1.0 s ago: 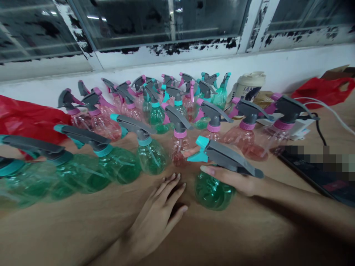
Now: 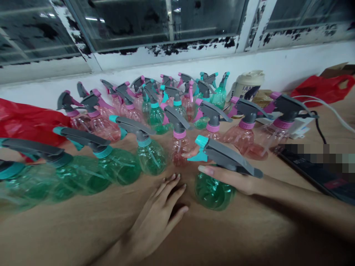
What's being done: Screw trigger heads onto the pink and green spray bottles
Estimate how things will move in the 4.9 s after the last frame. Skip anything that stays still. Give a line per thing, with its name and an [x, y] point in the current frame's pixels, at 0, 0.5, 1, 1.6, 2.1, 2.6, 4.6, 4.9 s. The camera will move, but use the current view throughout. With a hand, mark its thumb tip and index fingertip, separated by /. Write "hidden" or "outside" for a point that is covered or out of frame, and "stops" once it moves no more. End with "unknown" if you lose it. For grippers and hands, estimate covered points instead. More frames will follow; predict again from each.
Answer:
green spray bottle with grey and teal trigger: [215, 181] [215, 181] [215, 181] [216, 180] [216, 181] [216, 181] hidden outside
right hand: [200, 170]/[194, 163] [202, 169]/[192, 161] [203, 169]/[195, 165] [203, 168]/[193, 161] [205, 167]/[195, 161] [207, 170]/[195, 165] outside outside

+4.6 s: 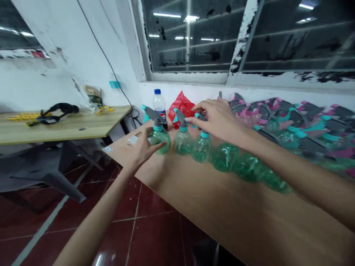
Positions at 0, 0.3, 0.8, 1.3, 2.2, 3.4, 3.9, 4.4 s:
green spray bottle with grey and teal trigger: [183, 137] [183, 137] [184, 136] [189, 151] outside outside outside outside
right hand: [189, 118]/[192, 113] [179, 113]/[189, 115] [179, 116]/[185, 120] [183, 124]/[189, 128] unknown

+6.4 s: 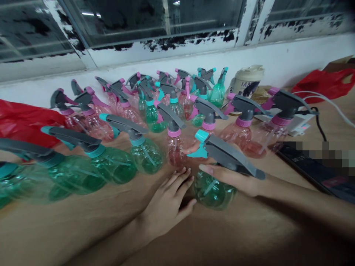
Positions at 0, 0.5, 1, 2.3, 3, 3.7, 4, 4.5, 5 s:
left hand: [193, 201]/[194, 179] [193, 201]/[194, 180] [193, 200]/[194, 179] [193, 201]/[194, 179] [193, 199]/[195, 179] [193, 200]/[195, 179] [193, 200]/[195, 180] [193, 200]/[195, 180] [193, 212]/[192, 179]

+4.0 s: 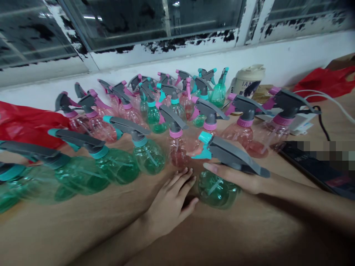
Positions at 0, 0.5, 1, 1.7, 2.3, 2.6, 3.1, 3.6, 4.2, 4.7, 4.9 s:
green spray bottle with grey and teal trigger: [219, 180] [218, 180] [214, 180] outside [23, 218] [31, 201] [34, 191] [28, 191] stops
green spray bottle with grey and teal trigger: [33, 183] [33, 183] [33, 183] [33, 183] [33, 183] [36, 197] [18, 219] [55, 260] [188, 202] [212, 188] [211, 188]
left hand: [195, 200]/[197, 180] [195, 200]/[198, 180] [196, 211]/[194, 179] outside outside outside [4, 214]/outside outside/[36, 245] [200, 234]/[180, 195] [222, 215]/[202, 171] [212, 216]/[196, 172]
right hand: [206, 166]/[203, 165] [205, 168]/[203, 165] [197, 172]/[189, 160] unknown

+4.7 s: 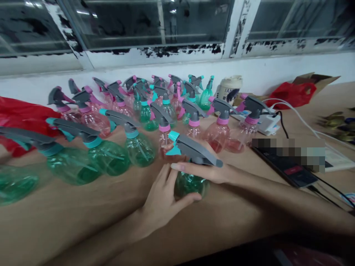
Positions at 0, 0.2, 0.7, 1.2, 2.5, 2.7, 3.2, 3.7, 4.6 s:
left hand: [199, 195]/[186, 161] [192, 199]/[181, 163] [183, 197]/[179, 169] [181, 193]/[179, 171] [178, 189]/[178, 174] [177, 187]/[179, 173] stops
right hand: [176, 169]/[170, 153] [181, 162]/[171, 155] [182, 162]/[173, 151] [181, 160]/[173, 150] [182, 158]/[179, 156] [181, 159]/[175, 153] [182, 158]/[179, 157] [183, 159]/[172, 152] [183, 160]/[174, 154]

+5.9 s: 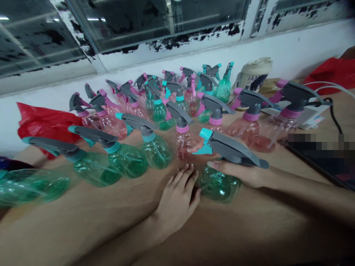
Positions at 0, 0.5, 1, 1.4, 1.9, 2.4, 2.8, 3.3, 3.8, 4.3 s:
green spray bottle with grey and teal trigger: [220, 174] [220, 175] [221, 176] [221, 176] [222, 178] [141, 236] outside [39, 219] [51, 194] [36, 195]
green spray bottle with grey and teal trigger: [92, 166] [92, 166] [92, 166] [92, 166] [92, 166] [92, 166] [92, 166] [92, 166] [90, 180] [82, 208]
left hand: [197, 190]/[199, 174] [197, 190]/[199, 174] [198, 190]/[199, 174] [197, 190]/[199, 175] [201, 197]/[199, 171] [168, 259]/[146, 206] outside/[50, 256] [44, 230]/[32, 210] [56, 202]/[44, 189] [47, 209]/[24, 194]
right hand: [208, 165]/[203, 162] [209, 165]/[197, 156] [208, 167]/[196, 158] [210, 166]/[198, 159] [205, 165]/[206, 164] outside/[97, 226] unknown

